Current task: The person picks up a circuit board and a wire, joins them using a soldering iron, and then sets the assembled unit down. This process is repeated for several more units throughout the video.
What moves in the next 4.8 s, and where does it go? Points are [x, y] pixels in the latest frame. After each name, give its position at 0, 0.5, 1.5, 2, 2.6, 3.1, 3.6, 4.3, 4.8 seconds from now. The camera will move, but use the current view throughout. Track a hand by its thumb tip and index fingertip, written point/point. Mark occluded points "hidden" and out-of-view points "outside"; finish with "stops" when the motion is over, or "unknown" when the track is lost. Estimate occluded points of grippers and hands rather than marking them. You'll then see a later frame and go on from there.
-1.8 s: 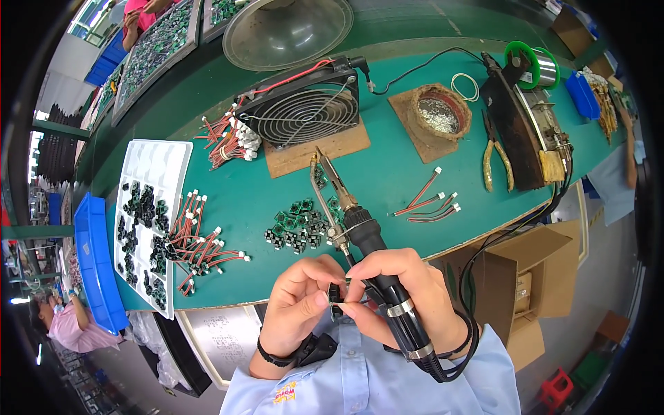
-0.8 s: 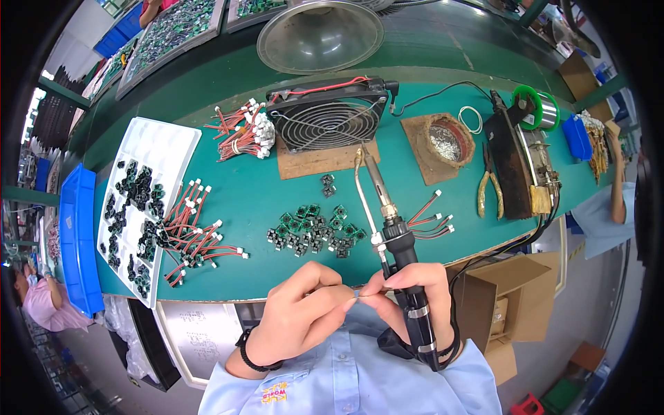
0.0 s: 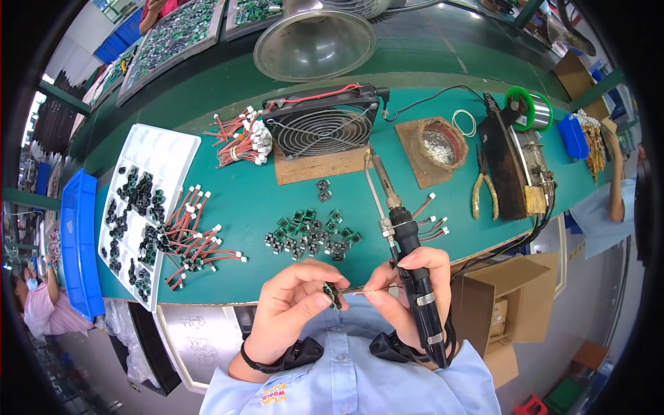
black soldering iron with solder feed tube: [410, 251] [392, 261] [390, 263] [389, 264] [388, 263] [388, 264] [388, 264] [385, 270] [386, 262]
small green double circuit board: [332, 295] [334, 301] [335, 303] [334, 303] [334, 304] [334, 305] [335, 304] [338, 305] [342, 304]
red and black wire with white plug: [371, 288] [361, 302] [362, 304] [362, 304] [362, 305] [364, 306] [364, 305] [356, 310] [368, 300]
left hand: [329, 295]/[335, 272] [322, 301]/[341, 277] [321, 304]/[340, 282] [322, 306]/[340, 282] [321, 305]/[336, 285] [321, 304]/[336, 285] [323, 306]/[337, 286] stops
right hand: [365, 297]/[401, 260] [349, 307]/[378, 280] [348, 310]/[377, 284] [348, 311]/[376, 282] [347, 311]/[376, 285] [346, 310]/[380, 283] [347, 309]/[378, 283] [360, 312]/[370, 294] [353, 309]/[375, 282]

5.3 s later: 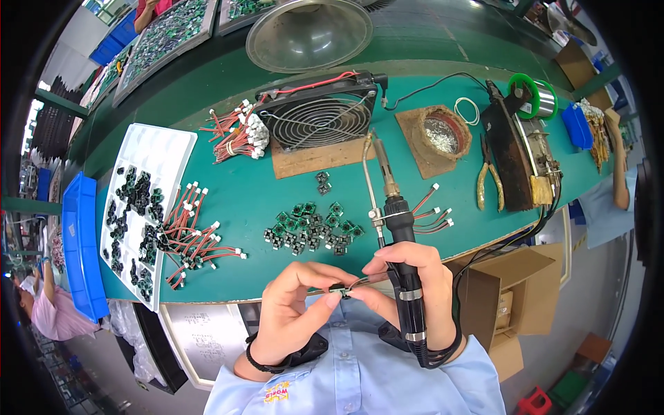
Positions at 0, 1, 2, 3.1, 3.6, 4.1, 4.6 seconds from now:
black soldering iron with solder feed tube: [404, 243] [392, 309] [393, 311] [394, 314] [471, 276] [451, 227] [430, 208]
small green double circuit board: [339, 290] [324, 254] [323, 254] [322, 254] [324, 273] [305, 265] [315, 273]
red and black wire with white plug: [371, 277] [353, 226] [353, 227] [347, 224] [367, 257] [334, 237] [335, 247]
left hand: [336, 300]/[333, 287] [321, 254]/[313, 252] [319, 255]/[313, 253] [317, 257]/[311, 253] [308, 262]/[311, 260] [294, 260]/[292, 259] [310, 274]/[298, 266]
right hand: [355, 294]/[382, 253] [383, 335]/[393, 309] [381, 335]/[390, 313] [383, 340]/[393, 315] [442, 300]/[476, 272] [426, 235]/[436, 223] [411, 230]/[412, 214]

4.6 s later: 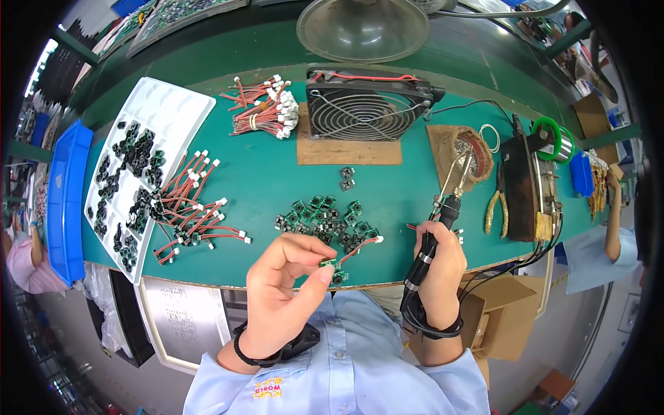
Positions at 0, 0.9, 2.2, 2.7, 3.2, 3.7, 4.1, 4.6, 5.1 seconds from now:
black soldering iron with solder feed tube: [443, 222] [445, 224] [455, 282] [453, 282] [453, 274] [432, 306] [425, 315] [417, 326] [416, 328]
small green double circuit board: [334, 271] [334, 274] [361, 305] [364, 311] [370, 295] [352, 260] [356, 265] stops
red and black wire with white plug: [359, 247] [352, 250] [362, 266] [352, 267] [362, 245] [339, 212] [344, 214] stops
left hand: [328, 271]/[318, 261] [333, 276]/[321, 266] [350, 327]/[337, 298] [361, 336]/[340, 307] [358, 314]/[350, 290] [341, 280]/[333, 262] [342, 284]/[334, 266] [345, 283]/[338, 266] [346, 283]/[340, 267]
right hand: [419, 239]/[427, 225] [423, 229]/[434, 219] [364, 326]/[430, 310] [367, 327]/[428, 312] [376, 309]/[427, 300] [411, 365]/[454, 312] unknown

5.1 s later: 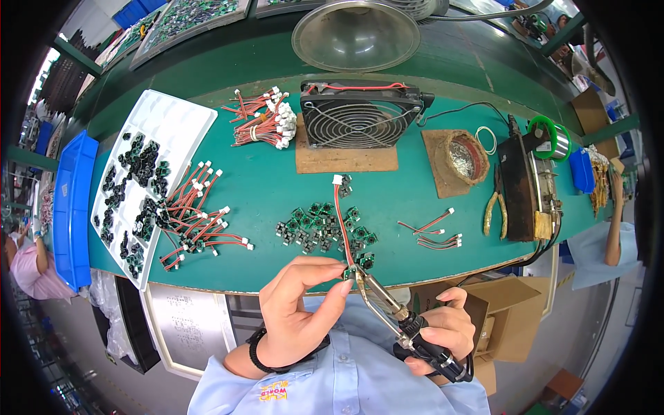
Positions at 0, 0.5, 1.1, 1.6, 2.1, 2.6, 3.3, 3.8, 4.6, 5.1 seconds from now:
black soldering iron with solder feed tube: [415, 330] [475, 245] [424, 225] [449, 247] [421, 258] [405, 267] [399, 266] [398, 267] [427, 255] [410, 318]
small green double circuit board: [356, 269] [359, 279] [323, 262] [341, 263] [349, 285] [347, 291] [344, 292] [346, 292] [347, 282] [332, 246]
red and black wire with white plug: [341, 221] [363, 231] [330, 222] [358, 248] [375, 279] [375, 281] [370, 281] [371, 278] [370, 251] [335, 220]
red and black wire with white plug: [420, 231] [420, 231] [410, 226] [415, 274] [389, 298] [387, 315] [389, 314] [390, 311] [393, 281] [359, 230]
left hand: [345, 287]/[338, 271] [335, 289]/[335, 271] [314, 272]/[309, 259] [334, 275]/[333, 259] [341, 281]/[346, 267] [336, 283]/[349, 280] [329, 288]/[349, 280] [332, 289]/[352, 283] [340, 285]/[342, 270] [324, 250]/[324, 243]
right hand: [397, 364]/[420, 330] [458, 237]/[481, 213] [414, 232]/[415, 224] [401, 271]/[440, 256] [371, 298]/[411, 271] [359, 311]/[393, 276] [353, 314]/[391, 280] [353, 312]/[386, 278] [371, 290]/[409, 245] [389, 349]/[416, 316]

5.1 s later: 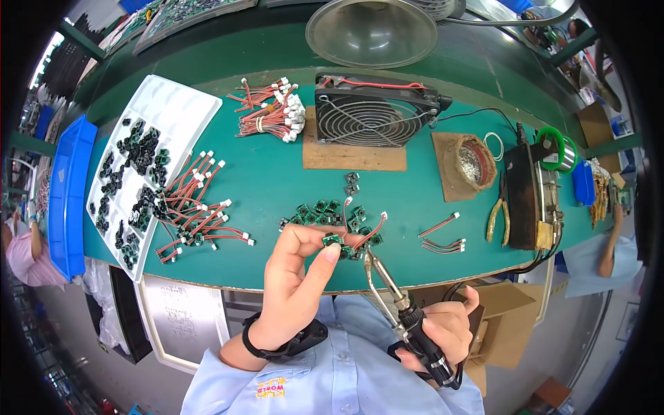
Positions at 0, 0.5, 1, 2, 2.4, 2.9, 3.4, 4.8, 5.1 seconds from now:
black soldering iron with solder feed tube: [413, 322] [407, 324] [408, 323] [408, 329] [408, 330] [448, 321] [457, 294] [443, 277] [455, 280]
small green double circuit board: [340, 246] [342, 250] [343, 252] [339, 253] [339, 254] [340, 257] [339, 271] [376, 283] [384, 304]
red and black wire with white plug: [344, 219] [347, 221] [347, 220] [342, 220] [342, 220] [342, 228] [334, 246] [391, 270] [399, 287]
red and black wire with white plug: [372, 232] [373, 235] [373, 236] [374, 234] [375, 233] [372, 241] [362, 261] [405, 294] [416, 308]
left hand: [332, 250]/[332, 242] [338, 257]/[335, 248] [339, 258]/[333, 250] [334, 260]/[329, 252] [336, 262]/[330, 252] [331, 262]/[326, 255] [328, 276]/[319, 273] [364, 285]/[362, 277] [379, 309]/[375, 283]
right hand: [390, 352]/[420, 321] [388, 351]/[413, 324] [390, 349]/[414, 324] [388, 355]/[412, 329] [389, 358]/[412, 330] [435, 354]/[462, 319] [430, 319]/[465, 293] [387, 310]/[431, 303] [397, 311]/[445, 310]

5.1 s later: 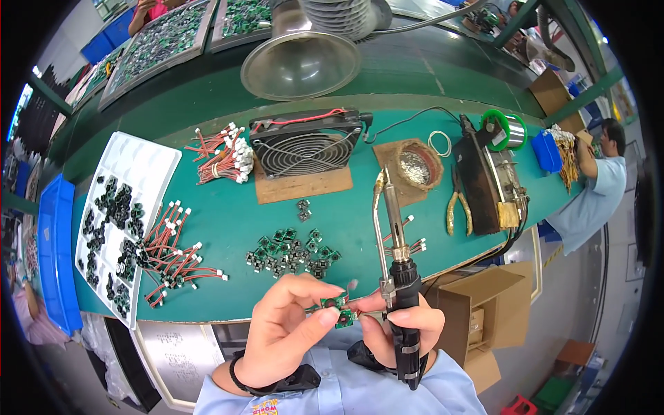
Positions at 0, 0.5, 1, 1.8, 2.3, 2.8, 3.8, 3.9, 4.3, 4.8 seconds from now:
black soldering iron with solder feed tube: [404, 278] [404, 289] [407, 292] [416, 290] [417, 294] [411, 306] [386, 338] [386, 338] [387, 339] [430, 249]
small green double circuit board: [338, 311] [344, 342] [350, 351] [352, 342] [350, 341] [304, 296] [308, 298] [308, 298] [308, 297] [309, 308]
red and black wire with white plug: [348, 294] [342, 327] [336, 324] [354, 300] [353, 296] [291, 268] [288, 263] [288, 263] [288, 263] [293, 268]
red and black wire with white plug: [369, 310] [372, 305] [367, 310] [379, 305] [382, 304] [311, 258] [312, 252] [311, 253] [310, 252] [319, 259]
left hand: [332, 316]/[325, 294] [349, 360]/[328, 330] [345, 367]/[327, 341] [348, 354]/[333, 334] [345, 349]/[331, 334] [313, 308]/[287, 295] [313, 307]/[291, 298] [313, 308]/[292, 298] [310, 307]/[291, 298] [311, 315]/[287, 306]
right hand: [357, 316]/[395, 307] [355, 348]/[387, 329] [357, 347]/[389, 332] [365, 338]/[402, 333] [364, 338]/[404, 328] [391, 361]/[431, 313] [375, 368]/[393, 343] [376, 368]/[394, 343] [379, 370]/[398, 342] [415, 246]/[432, 222]

